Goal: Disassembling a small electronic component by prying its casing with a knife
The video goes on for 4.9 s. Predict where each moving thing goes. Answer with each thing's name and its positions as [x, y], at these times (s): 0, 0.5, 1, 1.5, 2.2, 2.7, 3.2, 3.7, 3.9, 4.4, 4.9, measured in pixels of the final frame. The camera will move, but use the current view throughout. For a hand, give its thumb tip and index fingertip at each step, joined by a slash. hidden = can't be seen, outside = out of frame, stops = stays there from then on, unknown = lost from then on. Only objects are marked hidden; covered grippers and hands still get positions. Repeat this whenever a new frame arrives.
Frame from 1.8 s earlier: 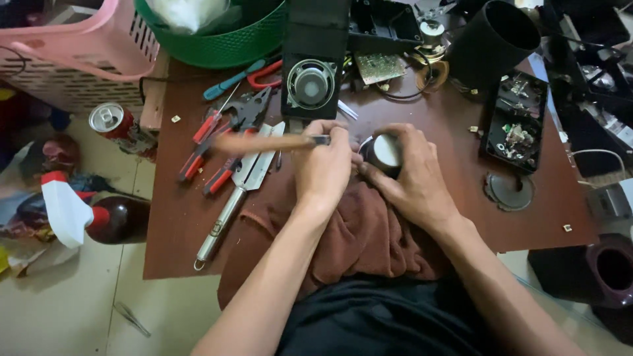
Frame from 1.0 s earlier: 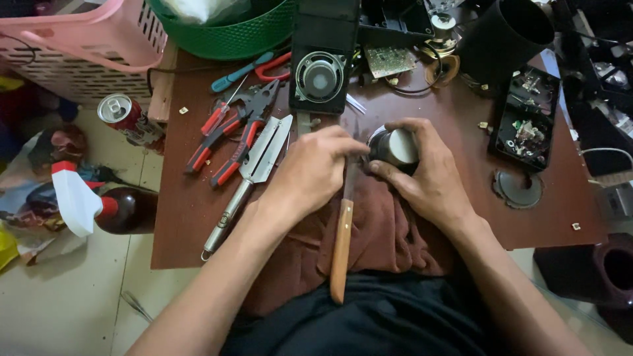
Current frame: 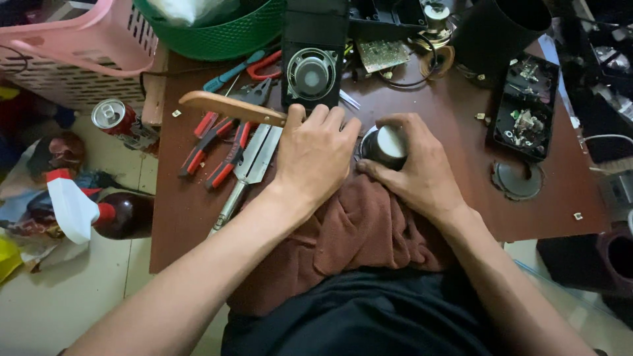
wooden-handled knife: [272, 117] [272, 109] [273, 109] [269, 124] [275, 113] [273, 119] [272, 106] [273, 102] [276, 102] [280, 106] [284, 103]
left hand: [346, 139]/[347, 135] [349, 134]/[346, 137] [347, 136]/[346, 138] [345, 147]/[346, 146] [359, 143]/[352, 143] [352, 148]/[351, 142] [352, 139]/[347, 139] [355, 133]/[347, 134] [355, 134]/[351, 136] [355, 143]/[356, 144] [355, 141]/[359, 146]

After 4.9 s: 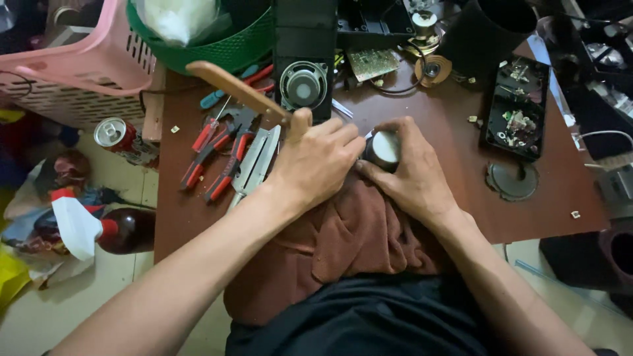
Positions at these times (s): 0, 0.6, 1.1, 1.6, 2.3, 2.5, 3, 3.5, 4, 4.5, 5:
wooden-handled knife: [277, 115] [283, 115] [268, 123] [276, 113] [273, 127] [273, 126] [274, 126] [278, 120] [275, 127] [274, 129] [261, 143]
right hand: [360, 166]/[380, 129] [360, 166]/[380, 129] [359, 166]/[381, 129] [359, 166]/[380, 129] [360, 168]/[380, 130] [360, 166]/[381, 129] [361, 168]/[381, 128] [360, 166]/[380, 129] [362, 167]/[381, 128] [360, 169]/[381, 128] [362, 167]/[397, 124]

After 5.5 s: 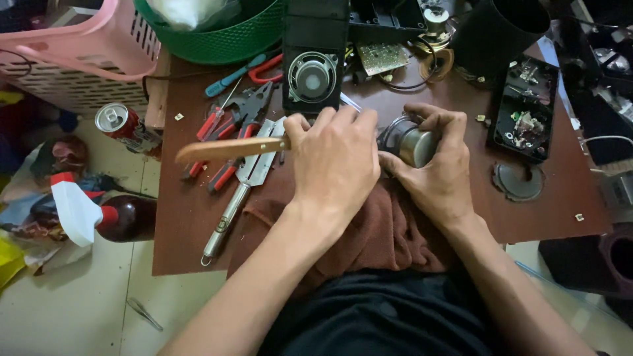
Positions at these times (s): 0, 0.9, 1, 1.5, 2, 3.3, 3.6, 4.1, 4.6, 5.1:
wooden-handled knife: [273, 144] [267, 153] [265, 152] [262, 156] [264, 119] [288, 118] [266, 129] [285, 120] [289, 124] [276, 123]
left hand: [371, 137]/[369, 135] [364, 131]/[357, 134] [366, 133]/[356, 136] [366, 129]/[341, 131] [358, 130]/[349, 131] [383, 140]/[378, 143] [354, 146]/[354, 141] [358, 147]/[361, 146] [361, 152]/[366, 152] [355, 139]/[358, 137]
right hand: [378, 154]/[427, 128] [372, 148]/[417, 122] [372, 148]/[417, 122] [372, 151]/[415, 123] [366, 160]/[401, 126] [402, 155]/[419, 132] [391, 154]/[411, 132] [379, 153]/[400, 129] [378, 150]/[399, 127] [373, 152]/[398, 122]

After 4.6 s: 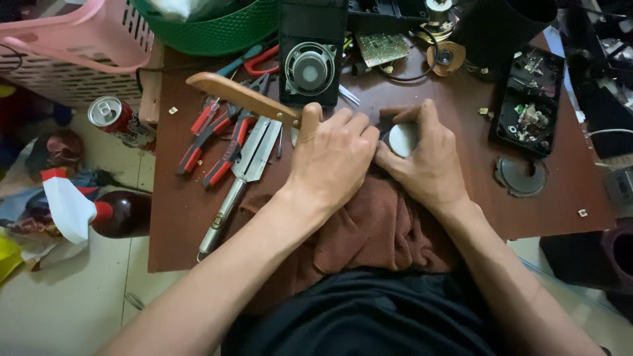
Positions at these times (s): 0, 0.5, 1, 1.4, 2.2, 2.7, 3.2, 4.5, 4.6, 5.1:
wooden-handled knife: [287, 117] [272, 116] [286, 105] [291, 103] [288, 109] [283, 113] [287, 111] [288, 148] [289, 132] [301, 117]
small round speaker driver with silver magnet: [399, 141] [399, 139] [398, 139] [399, 139] [401, 137] [401, 136] [401, 139] [414, 138] [414, 138] [426, 141]
left hand: [360, 145]/[366, 146] [354, 132]/[357, 130] [358, 131]/[364, 134] [360, 135]/[368, 136] [362, 137]/[370, 137] [357, 135]/[365, 133] [362, 131]/[369, 129] [380, 113]/[375, 120] [387, 120]/[385, 129] [423, 116]/[389, 118]
right hand: [378, 143]/[400, 120] [373, 146]/[398, 115] [383, 153]/[400, 116] [382, 149]/[402, 118] [386, 146]/[408, 115] [387, 143]/[408, 114] [384, 147]/[407, 118] [400, 141]/[438, 102] [391, 142]/[441, 100] [403, 152]/[416, 123]

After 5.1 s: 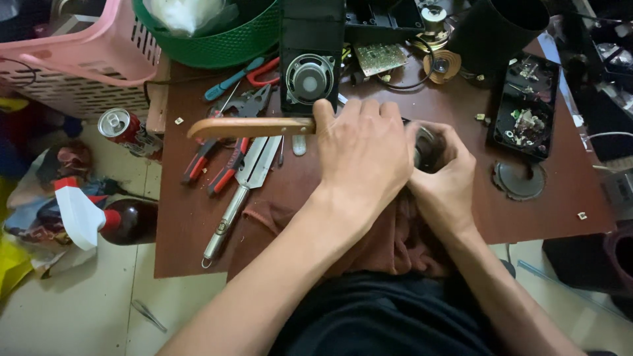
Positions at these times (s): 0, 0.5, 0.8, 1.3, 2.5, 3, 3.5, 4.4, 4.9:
wooden-handled knife: [301, 126] [304, 129] [305, 122] [288, 131] [297, 97] [298, 94] [299, 93] [292, 110] [292, 100]
small round speaker driver with silver magnet: [422, 146] [421, 148] [412, 150] [397, 145] stops
left hand: [418, 123]/[385, 125] [415, 129]/[384, 128] [392, 130]/[392, 138] [374, 124]/[377, 117] [379, 121]/[392, 119] [378, 120]/[394, 115] [380, 117]/[392, 113] [375, 116]/[382, 114] [379, 118]/[388, 102]
right hand: [400, 157]/[411, 129] [398, 148]/[419, 160] [383, 153]/[412, 160] [376, 151]/[397, 148] [381, 148]/[400, 144] [380, 147]/[397, 142] [375, 148]/[399, 142] [375, 149]/[398, 142] [383, 147]/[405, 131]

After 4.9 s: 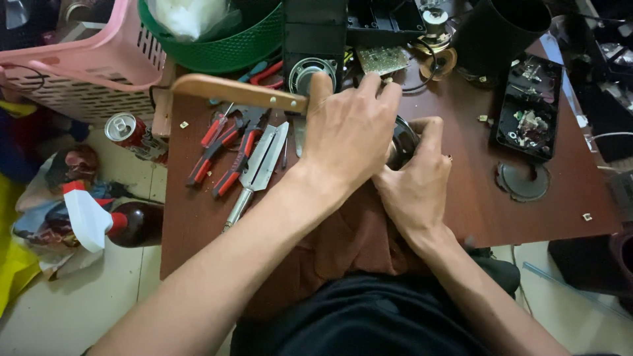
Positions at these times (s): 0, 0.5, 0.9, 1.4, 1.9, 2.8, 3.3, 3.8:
left hand: [380, 119]/[389, 103] [391, 116]/[391, 120] [362, 120]/[374, 109] [371, 116]/[382, 117] [389, 105]/[387, 118] [385, 106]/[386, 116] [396, 104]/[391, 115] [385, 108]/[386, 116]
right hand: [385, 148]/[407, 132] [366, 148]/[407, 139] [377, 148]/[409, 137] [367, 148]/[407, 138] [373, 149]/[408, 135] [369, 142]/[407, 130] stops

